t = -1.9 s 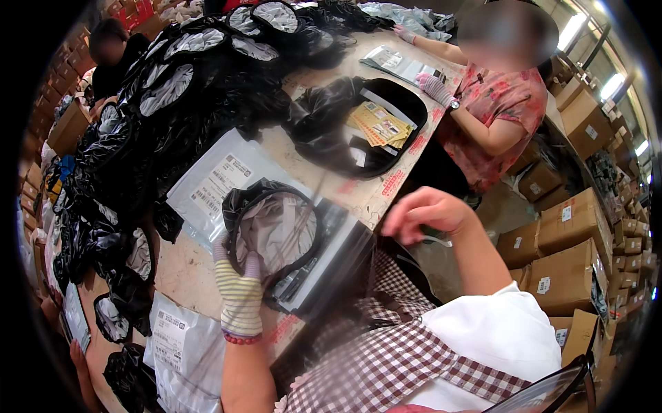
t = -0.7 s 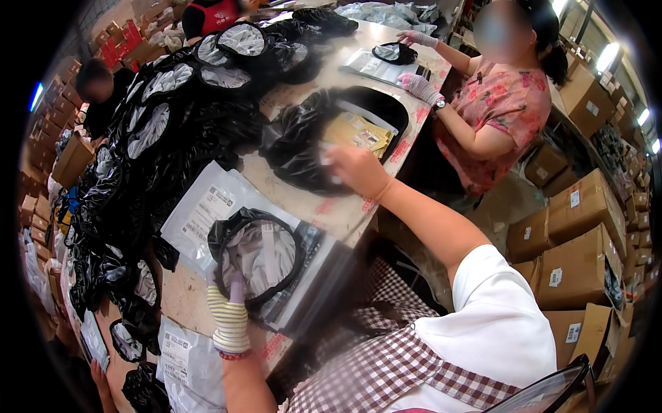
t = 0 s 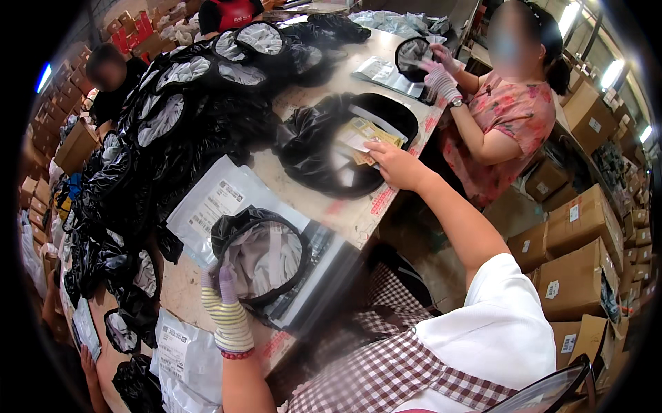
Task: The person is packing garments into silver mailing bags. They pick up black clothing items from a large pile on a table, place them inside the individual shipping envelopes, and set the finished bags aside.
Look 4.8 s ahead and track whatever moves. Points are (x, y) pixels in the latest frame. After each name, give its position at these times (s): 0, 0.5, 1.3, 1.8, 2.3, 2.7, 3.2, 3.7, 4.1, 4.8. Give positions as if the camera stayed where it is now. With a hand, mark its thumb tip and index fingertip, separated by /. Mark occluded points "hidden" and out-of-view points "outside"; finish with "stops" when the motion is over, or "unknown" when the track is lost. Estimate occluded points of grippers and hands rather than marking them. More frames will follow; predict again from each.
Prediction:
black cap with grey lining: (259, 254) (266, 251) (254, 252) (262, 257) (277, 247) (280, 259) (274, 231) (270, 241) (257, 254) hidden
yellow printed card: (364, 139) (368, 142) (281, 246) (273, 230) hidden hidden hidden hidden hidden hidden
silver mailing bag: (233, 212) (233, 212) (233, 212) (233, 212) (233, 212) (233, 212) (233, 212) (233, 212) (237, 206) (257, 212)
left hand: (222, 269)/(224, 261) (229, 269)/(225, 265) (279, 276)/(276, 256) (250, 271)/(244, 248) (266, 275)/(262, 269) (255, 258)/(246, 251) (274, 268)/(238, 245) (264, 257)/(230, 242) (258, 273)/(217, 245) (272, 299)/(238, 247)
right hand: (382, 164)/(370, 154) (370, 157)/(374, 155) (308, 304)/(299, 298) (277, 303)/(259, 246) (319, 271)/(287, 257) (287, 262)/(266, 237) (290, 241)/(276, 216) (284, 245)/(268, 224) (279, 270)/(257, 248) (241, 237)/(237, 223)

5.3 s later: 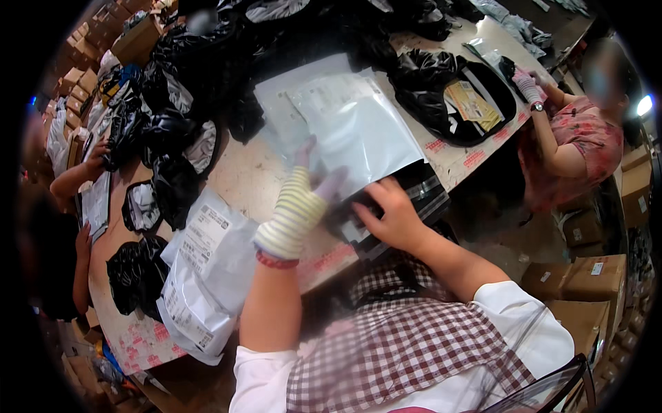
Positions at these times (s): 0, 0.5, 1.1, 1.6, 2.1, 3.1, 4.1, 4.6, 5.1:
silver mailing bag: (352, 134) (356, 142) (354, 135) (342, 126) (335, 122) hidden hidden hidden hidden
black cap with grey lining: hidden hidden hidden hidden hidden hidden (295, 53) (267, 22) (330, 134)
left hand: (343, 186)/(315, 141) (325, 191)/(316, 145) (320, 181)/(322, 168) (314, 166)/(316, 167) (297, 165)/(290, 143) (354, 177)/(321, 140) (355, 175)/(335, 145) (338, 162)/(329, 143) (312, 160)/(305, 138)
right hand: (357, 206)/(356, 186) (372, 240)/(377, 234) (436, 182)/(423, 171) (399, 134)/(404, 145) (363, 131)/(367, 114) (312, 116)/(312, 107) (294, 72)/(288, 59) outside (380, 129)/(380, 121)

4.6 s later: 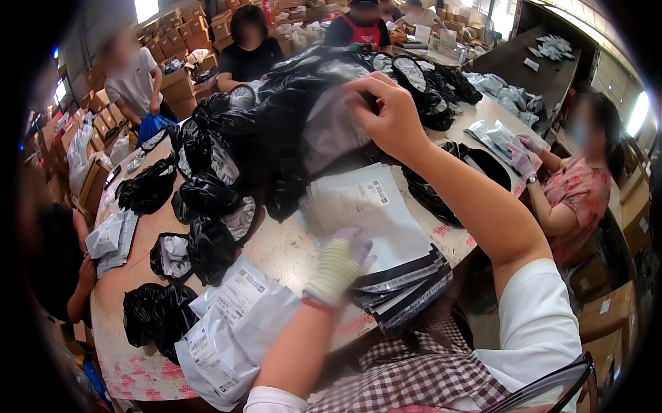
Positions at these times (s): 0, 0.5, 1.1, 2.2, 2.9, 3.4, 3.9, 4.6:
black cap with grey lining: (321, 124) (358, 221) (376, 224) (372, 228) (375, 227) (350, 228) (373, 238) (411, 218)
yellow printed card: hidden hidden hidden (473, 184) (466, 183) (386, 215) hidden hidden
left hand: (363, 245)/(356, 228) (341, 242)/(337, 223) (346, 249)/(337, 244) (345, 249)/(339, 245) (350, 249)/(366, 229) (333, 257)/(319, 247) (388, 268)/(388, 245) (364, 291)/(363, 271)
right hand: (351, 103)/(345, 92) (399, 218)/(398, 211) (363, 250)/(360, 219) (482, 200)/(475, 188) (474, 191)/(478, 190) (388, 245)/(385, 225) (395, 286)/(386, 270) (414, 228)/(411, 213)

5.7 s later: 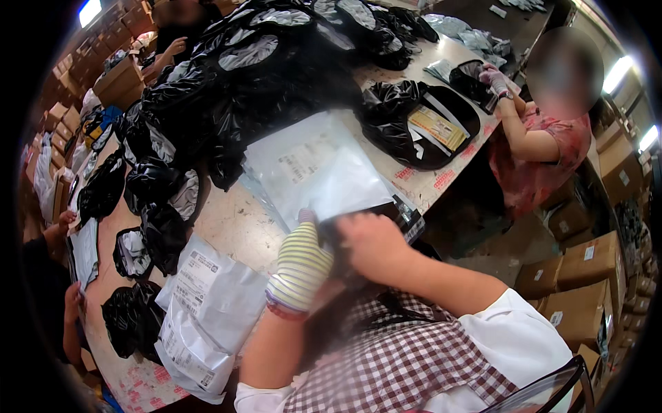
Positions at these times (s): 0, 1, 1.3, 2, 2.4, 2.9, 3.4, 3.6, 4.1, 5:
silver mailing bag: (326, 176) (345, 175) (339, 196) (343, 194) (346, 194) (339, 187) (337, 180) (335, 180) (433, 16) hidden
thin adhesive backing strip: hidden hidden hidden (354, 275) (431, 262) hidden hidden hidden hidden hidden
left hand: (319, 238)/(307, 216) (341, 253)/(332, 228) (345, 229)/(325, 235) (324, 250)/(325, 222) (323, 249)/(325, 239) (328, 252)/(339, 242) (317, 216)/(312, 213) (308, 215)/(298, 206) (312, 211)/(282, 190) (337, 217)/(307, 183)
right hand: (350, 239)/(347, 221) (324, 190)/(320, 177) (366, 256)/(364, 248) (354, 283)/(353, 274) (460, 273)/(460, 269) (409, 232)/(397, 227) (381, 177)/(381, 183) (374, 172)/(378, 154) (446, 34)/(432, 39) (307, 103)/(314, 101)

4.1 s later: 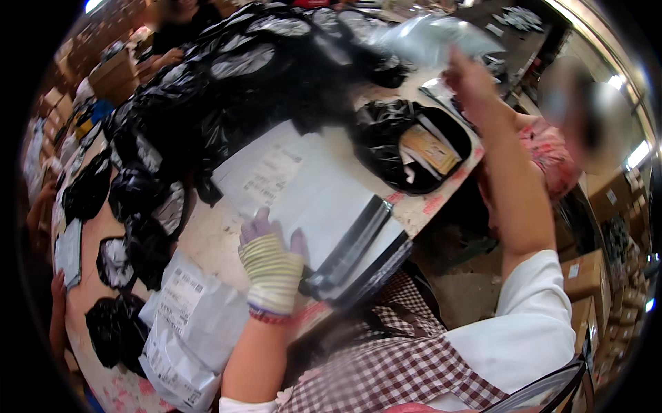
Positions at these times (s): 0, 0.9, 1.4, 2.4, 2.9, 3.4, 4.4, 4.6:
black cap with grey lining: hidden (293, 110) (290, 153) (317, 233) (334, 223) (333, 226) (333, 224) (320, 231)
yellow printed card: hidden hidden hidden hidden (430, 146) (430, 146) (425, 147) (345, 196)
left hand: (298, 234)/(269, 211) (324, 240)/(295, 204) (300, 216)/(265, 191) (294, 249)/(285, 225) (334, 269)/(327, 227) (332, 269)/(324, 228) (336, 261)/(327, 226) (326, 254)/(323, 226)
right hand: (448, 61)/(431, 64) (298, 120)/(306, 118) (315, 117)/(302, 100) (327, 236)/(320, 198) (417, 162)/(411, 150) (411, 173)/(403, 161) (437, 160)/(436, 154) (372, 226)/(366, 214)

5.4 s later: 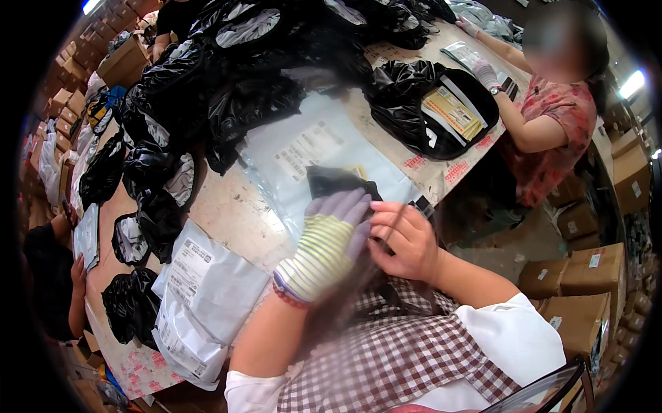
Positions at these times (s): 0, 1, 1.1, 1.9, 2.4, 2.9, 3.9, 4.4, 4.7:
black cap with grey lining: (346, 196) (387, 218) (384, 206) (353, 216) hidden hidden hidden hidden hidden
silver mailing bag: (316, 160) (316, 160) (316, 160) (317, 156) (319, 158) (340, 171) (344, 175) (332, 164) (332, 157)
left hand: (362, 229)/(366, 199) (352, 244)/(348, 231) (358, 243)/(352, 230) (332, 223)/(314, 205) (329, 235)/(322, 209) (335, 222)/(311, 221) (314, 226)/(326, 194) (311, 252)/(320, 215) (311, 200)/(312, 195)
right hand: (366, 245)/(368, 225) (406, 239)/(407, 204) (398, 243)/(402, 210) (344, 220)/(337, 208) (314, 178)/(318, 165) (372, 226)/(370, 210) (503, 234)/(503, 224) (404, 200)/(402, 197) (384, 161)/(393, 174)

